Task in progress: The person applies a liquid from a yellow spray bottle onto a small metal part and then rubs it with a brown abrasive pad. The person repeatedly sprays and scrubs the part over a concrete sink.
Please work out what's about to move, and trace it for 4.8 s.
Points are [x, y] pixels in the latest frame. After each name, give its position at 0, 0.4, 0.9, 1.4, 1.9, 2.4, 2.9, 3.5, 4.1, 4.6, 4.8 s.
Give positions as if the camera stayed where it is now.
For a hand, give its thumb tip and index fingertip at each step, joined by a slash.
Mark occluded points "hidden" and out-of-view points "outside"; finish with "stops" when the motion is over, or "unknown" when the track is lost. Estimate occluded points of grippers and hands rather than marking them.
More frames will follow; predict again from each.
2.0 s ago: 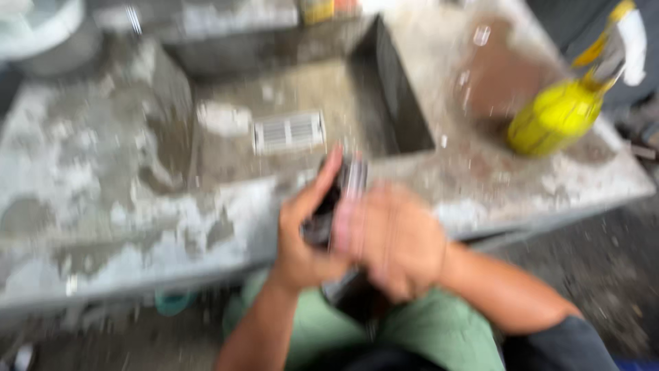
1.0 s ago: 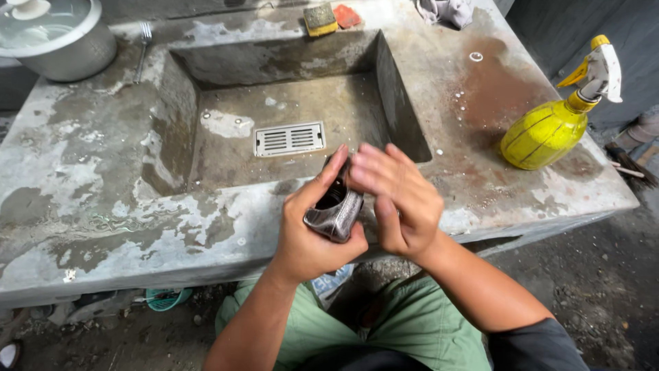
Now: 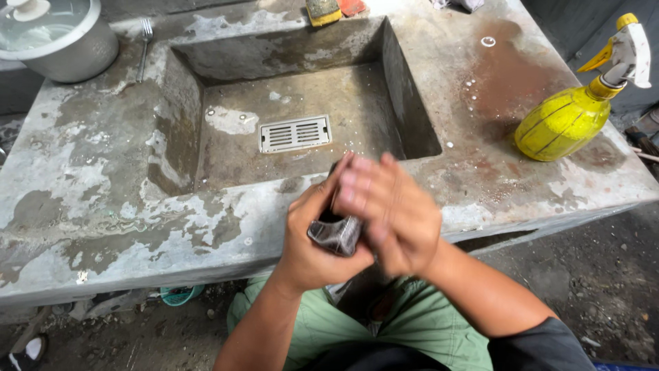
dark metal part: [333, 222] [334, 223] [329, 215] [340, 237] [342, 234] [328, 231] [325, 203] [352, 184] [374, 168] [346, 205] [355, 185]
brown abrasive pad: [346, 203] [343, 213] [346, 209] [351, 217] [357, 226] hidden hidden hidden hidden hidden [326, 262]
left hand: [364, 239]/[344, 156] [370, 239]/[348, 158] [364, 230]/[343, 150] [376, 244]/[369, 177] [367, 252]/[370, 171] [362, 244]/[342, 169] [345, 233]/[336, 151] [379, 245]/[366, 152] [388, 235]/[368, 147] [372, 225]/[363, 140] [346, 196]/[347, 147]
right hand: [378, 218]/[351, 193] [380, 225]/[358, 195] [376, 226]/[348, 199] [369, 237]/[340, 212] [390, 238]/[356, 217] [372, 243]/[339, 214] [362, 229]/[329, 205] [374, 237]/[342, 208] [381, 233]/[351, 204] [387, 222]/[355, 192] [373, 256]/[342, 228]

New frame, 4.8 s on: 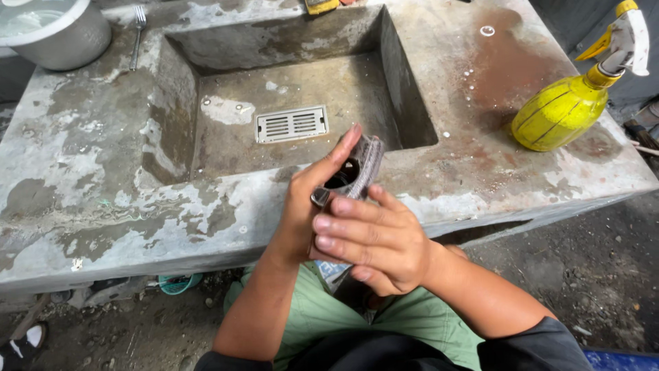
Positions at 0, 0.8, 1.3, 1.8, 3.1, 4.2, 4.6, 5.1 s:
dark metal part: [350, 175] [352, 164] [334, 195] [333, 196] [346, 167] [341, 176] [334, 191] [340, 199]
brown abrasive pad: [321, 251] hidden hidden hidden hidden hidden hidden [355, 176]
left hand: [341, 186]/[343, 137] [373, 220]/[362, 130] [371, 215]/[349, 126] [361, 211]/[349, 126] [365, 225]/[346, 142] [370, 223]/[352, 134] [355, 211]/[342, 134] [361, 210]/[344, 128]
right hand: [368, 245]/[338, 218] [372, 219]/[341, 190] [375, 194]/[342, 163] [366, 214]/[332, 186] [374, 211]/[342, 183] [381, 221]/[351, 196] [383, 223]/[351, 206] [379, 213]/[351, 190]

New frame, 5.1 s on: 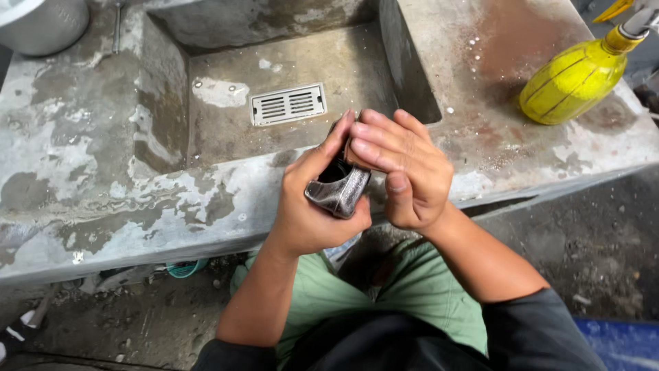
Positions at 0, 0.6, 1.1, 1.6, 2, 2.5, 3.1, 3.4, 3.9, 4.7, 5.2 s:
dark metal part: [338, 181] [329, 178] [333, 181] [334, 179] [336, 160] [325, 184] [348, 142] [349, 151] [334, 177] [343, 173] [309, 142]
brown abrasive pad: [353, 157] hidden hidden [345, 152] [331, 222] hidden hidden hidden [359, 140] [420, 100] [429, 157]
left hand: [360, 192]/[340, 105] [365, 194]/[340, 112] [371, 195]/[338, 110] [360, 194]/[333, 111] [371, 212]/[336, 118] [356, 197]/[328, 115] [370, 209]/[342, 113] [372, 235]/[346, 132] [354, 197]/[336, 116] [356, 199]/[340, 119] [325, 150]/[296, 81]
right hand: [379, 195]/[349, 171] [379, 184]/[351, 157] [379, 184]/[349, 158] [383, 181]/[349, 159] [373, 203]/[338, 181] [365, 180]/[337, 149] [369, 197]/[336, 169] [373, 208]/[335, 179] [389, 186]/[352, 162] [431, 115]/[416, 97] [621, 87]/outside

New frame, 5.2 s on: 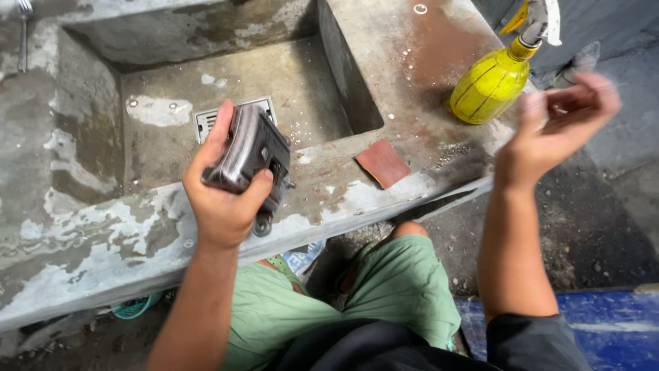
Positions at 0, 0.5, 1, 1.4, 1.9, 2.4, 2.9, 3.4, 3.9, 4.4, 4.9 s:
dark metal part: [250, 160] [268, 109] [275, 121] [284, 128] [284, 128] [281, 131] [282, 133] [285, 136] stops
yellow spray bottle: [496, 79] [397, 128] [365, 147] [361, 155] [362, 148] [360, 136] [356, 128] [361, 123] [358, 120] [355, 118] [363, 118]
left hand: [268, 167]/[231, 98] [287, 135]/[254, 65] [295, 146]/[260, 75] [309, 153]/[273, 78] [307, 156]/[273, 79] [299, 152]/[268, 77] [298, 160]/[271, 85] [300, 162]/[278, 87] [300, 166]/[281, 93] stops
right hand: [526, 94]/[574, 72] [395, 118]/[370, 78] [359, 161]/[330, 117] [358, 173]/[334, 129] [336, 169]/[332, 106] [338, 147]/[332, 91] [348, 144]/[338, 90] [346, 134]/[337, 96] [345, 134]/[329, 88] [341, 137]/[327, 81] [351, 135]/[334, 88]

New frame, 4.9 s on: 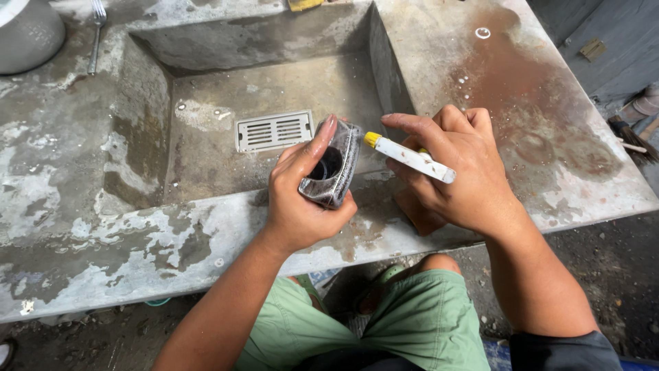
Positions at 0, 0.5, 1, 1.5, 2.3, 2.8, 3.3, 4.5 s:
dark metal part: [331, 164] [332, 165] [331, 163] [332, 160] [340, 152] [348, 159] [328, 167] [338, 217]
yellow spray bottle: [419, 159] [414, 161] [413, 161] [409, 181] [421, 192] [432, 164] [424, 157] [445, 198]
left hand: [341, 192]/[331, 118] [341, 191]/[332, 118] [342, 191]/[331, 117] [340, 186]/[331, 113] [356, 183]/[339, 107] [358, 190]/[348, 107] [340, 202]/[326, 124] [340, 255]/[346, 175]
right hand: [399, 167]/[387, 116] [394, 169]/[379, 119] [385, 170]/[379, 102] [388, 195]/[371, 135] [390, 205]/[381, 154] [404, 173]/[401, 125] [394, 161]/[389, 109] [408, 228]/[368, 163]

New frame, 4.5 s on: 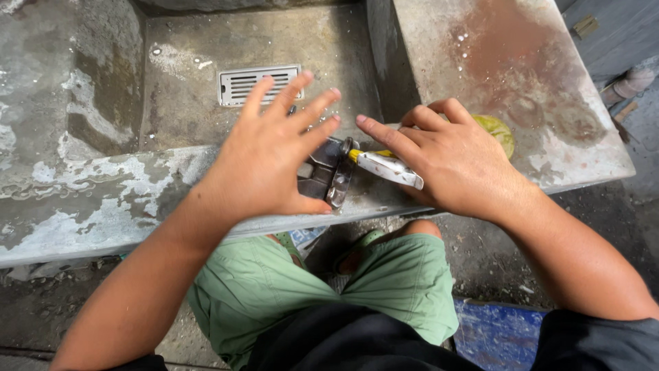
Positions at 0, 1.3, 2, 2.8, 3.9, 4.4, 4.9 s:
dark metal part: [325, 171] [321, 147] [320, 140] stops
left hand: [326, 211]/[336, 125] [344, 188]/[302, 133] [341, 180]/[298, 122] [336, 179]/[291, 138] [340, 175]/[300, 128] [308, 163]/[298, 128] [296, 150]/[297, 126]
right hand: [396, 186]/[360, 113] [388, 191]/[364, 131] [392, 187]/[370, 134] [409, 166]/[378, 138] [401, 173]/[376, 112] [405, 167]/[377, 116] [402, 171]/[375, 113]

